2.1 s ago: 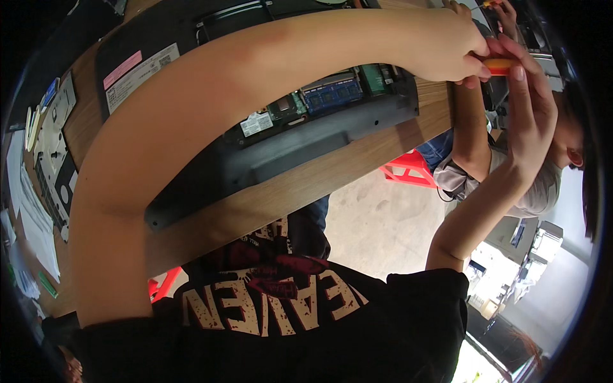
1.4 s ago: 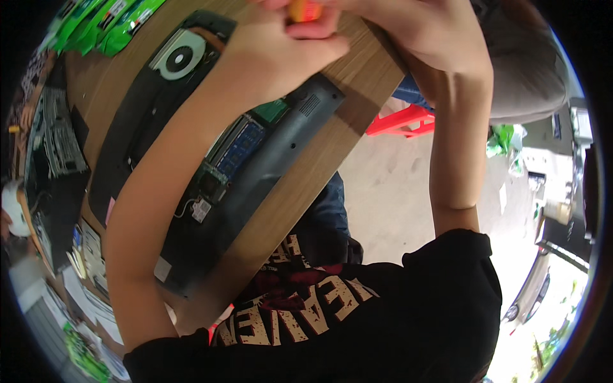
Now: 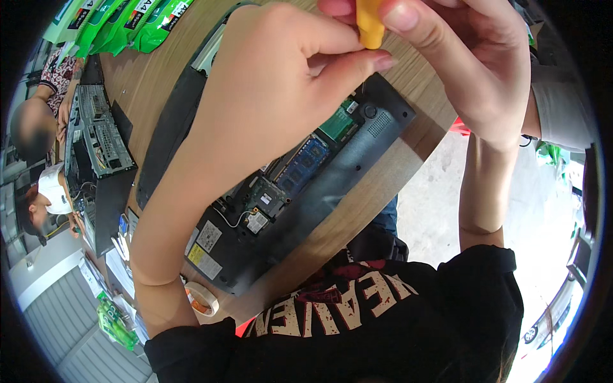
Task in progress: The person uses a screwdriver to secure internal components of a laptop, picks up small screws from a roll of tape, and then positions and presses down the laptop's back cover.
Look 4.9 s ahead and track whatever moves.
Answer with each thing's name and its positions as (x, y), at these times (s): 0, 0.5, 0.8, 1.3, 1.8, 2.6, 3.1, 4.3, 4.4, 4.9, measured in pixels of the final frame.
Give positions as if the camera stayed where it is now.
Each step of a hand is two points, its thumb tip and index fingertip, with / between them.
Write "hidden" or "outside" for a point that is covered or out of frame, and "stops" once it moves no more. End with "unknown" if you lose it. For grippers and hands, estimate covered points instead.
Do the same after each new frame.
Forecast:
yellow and red screwdriver: (370, 38) (430, 33) (388, 33) (412, 40) (405, 55) (454, 64) (493, 162) (468, 145) (468, 143) (468, 131)
left hand: (365, 65)/(365, 57) (384, 76)/(381, 66) (390, 56)/(376, 52) (410, 63)/(402, 60) (250, 28)/(271, 11) (206, 312)/(177, 308) (218, 296)/(179, 300) (214, 298)/(185, 297) stops
right hand: (376, 42)/outside (395, 32)/outside unknown

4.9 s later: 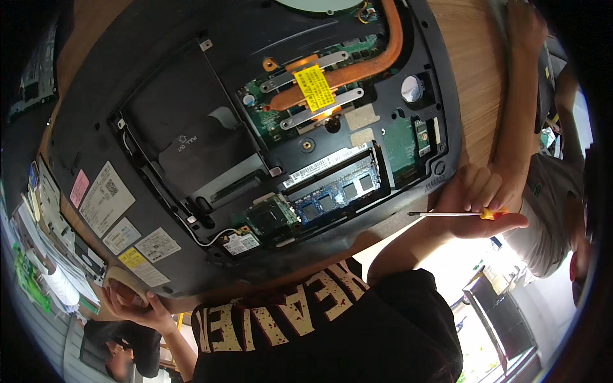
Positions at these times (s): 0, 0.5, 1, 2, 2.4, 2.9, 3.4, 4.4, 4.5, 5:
yellow and red screwdriver: (481, 214) (481, 208) (501, 195) (474, 204) (473, 230) (363, 373) (333, 341) (383, 171) (381, 168) (353, 184)
small black screw: hidden hidden hidden hidden hidden (248, 337) (285, 303) (309, 116) (308, 111) hidden
left hand: (146, 293)/(109, 287) (147, 294)/(109, 288) (142, 282)/(136, 281) (133, 263)/(128, 267) (118, 303)/(112, 303) (234, 338)/(238, 330) (278, 306)/(280, 300) (227, 199)/(231, 191) (222, 186)/(221, 180) (197, 184)/(192, 184)
right hand: (527, 227)/(494, 210) (528, 222)/(493, 208) (529, 191)/(506, 199) (509, 192)/(484, 207) (519, 229)/(484, 236) (329, 379)/(340, 365) (302, 299)/(294, 312) (335, 135)/(327, 117) (336, 129)/(324, 112) (350, 142)/(321, 128)

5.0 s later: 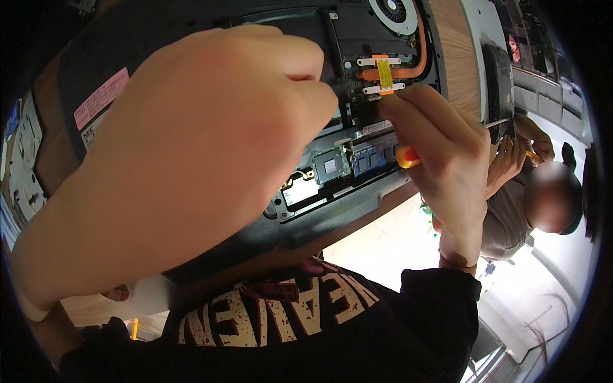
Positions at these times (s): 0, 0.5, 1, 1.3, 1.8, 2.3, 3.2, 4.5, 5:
yellow and red screwdriver: (408, 157) (400, 146) (396, 122) (403, 111) (436, 94) (440, 112) (423, 99) (426, 107) (426, 108)
left hand: (294, 125)/(303, 119) (214, 139)/(221, 129) (69, 217)/(75, 208) (48, 245)/(53, 235) (50, 250)/(54, 237) (51, 247)/(56, 232) (56, 238)/(60, 225) (54, 274)/(56, 265) (49, 263)/(51, 250)
right hand: (403, 126)/(396, 108) (400, 131)/(387, 109) (403, 119)/(392, 101) (404, 112)/(399, 91) (409, 95)/(417, 89) (415, 99)/(411, 89) (401, 94)/(408, 83) (412, 91)/(412, 80) (400, 91)/(414, 90)

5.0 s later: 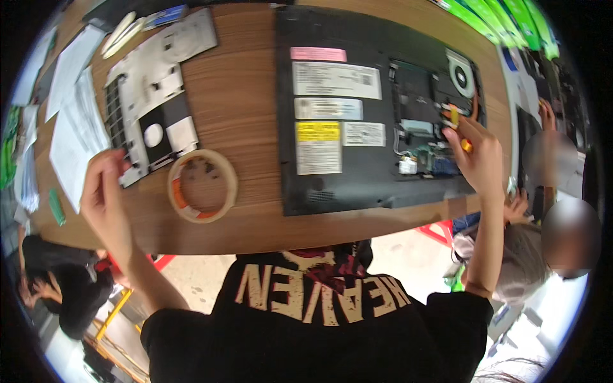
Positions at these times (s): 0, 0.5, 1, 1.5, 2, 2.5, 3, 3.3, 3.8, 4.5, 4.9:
yellow and red screwdriver: (466, 146) (466, 151) (454, 146) (469, 146) (460, 152) (454, 147) (477, 147) (501, 146) (512, 152) (512, 151) (511, 141)
left hand: (108, 164)/(117, 156) (99, 172)/(108, 160) (96, 176)/(106, 166) (97, 174)/(106, 163) (98, 169)/(108, 159) (99, 170)/(108, 159) (97, 172)/(104, 158) (96, 175)/(103, 161) (93, 170)/(101, 156) (96, 169)/(101, 155) (97, 163)/(103, 151)
right hand: (451, 131)/(460, 132) (454, 134)/(456, 130) (449, 140)/(452, 126) (451, 133)/(456, 128) (453, 143)/(455, 131) (454, 147)/(452, 126) (461, 135)/(461, 130) (485, 135)/(487, 131) (533, 142)/(525, 143) (533, 140)/(525, 141) (533, 127)/(524, 134)

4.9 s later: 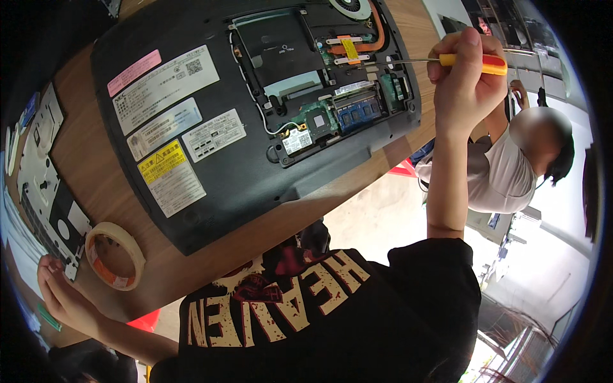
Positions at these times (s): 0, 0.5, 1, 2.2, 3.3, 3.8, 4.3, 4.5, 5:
yellow and red screwdriver: (443, 59) (446, 66) (433, 40) hidden hidden hidden hidden hidden hidden
left hand: (45, 271)/(44, 257) (43, 270)/(44, 253) (254, 15)/(297, 8) (524, 23)/(482, 1) unknown
right hand: (472, 33)/(460, 46) (478, 42)/(464, 51) (461, 28)/outside (554, 85)/(505, 7) (522, 63)/outside (493, 39)/outside (493, 87)/(422, 15) (496, 98)/(424, 20) (507, 127)/(475, 36)

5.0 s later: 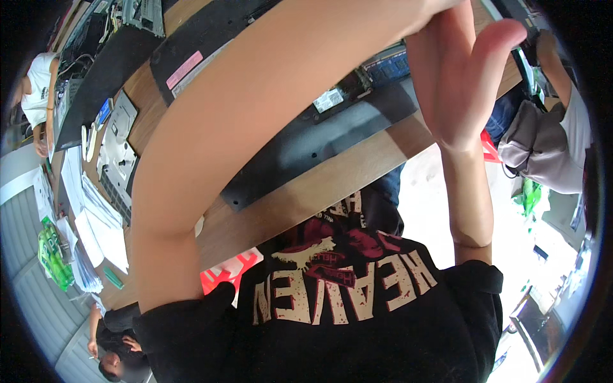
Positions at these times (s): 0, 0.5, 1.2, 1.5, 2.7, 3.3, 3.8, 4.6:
yellow and red screwdriver: hidden hidden outside outside outside (521, 86) stops

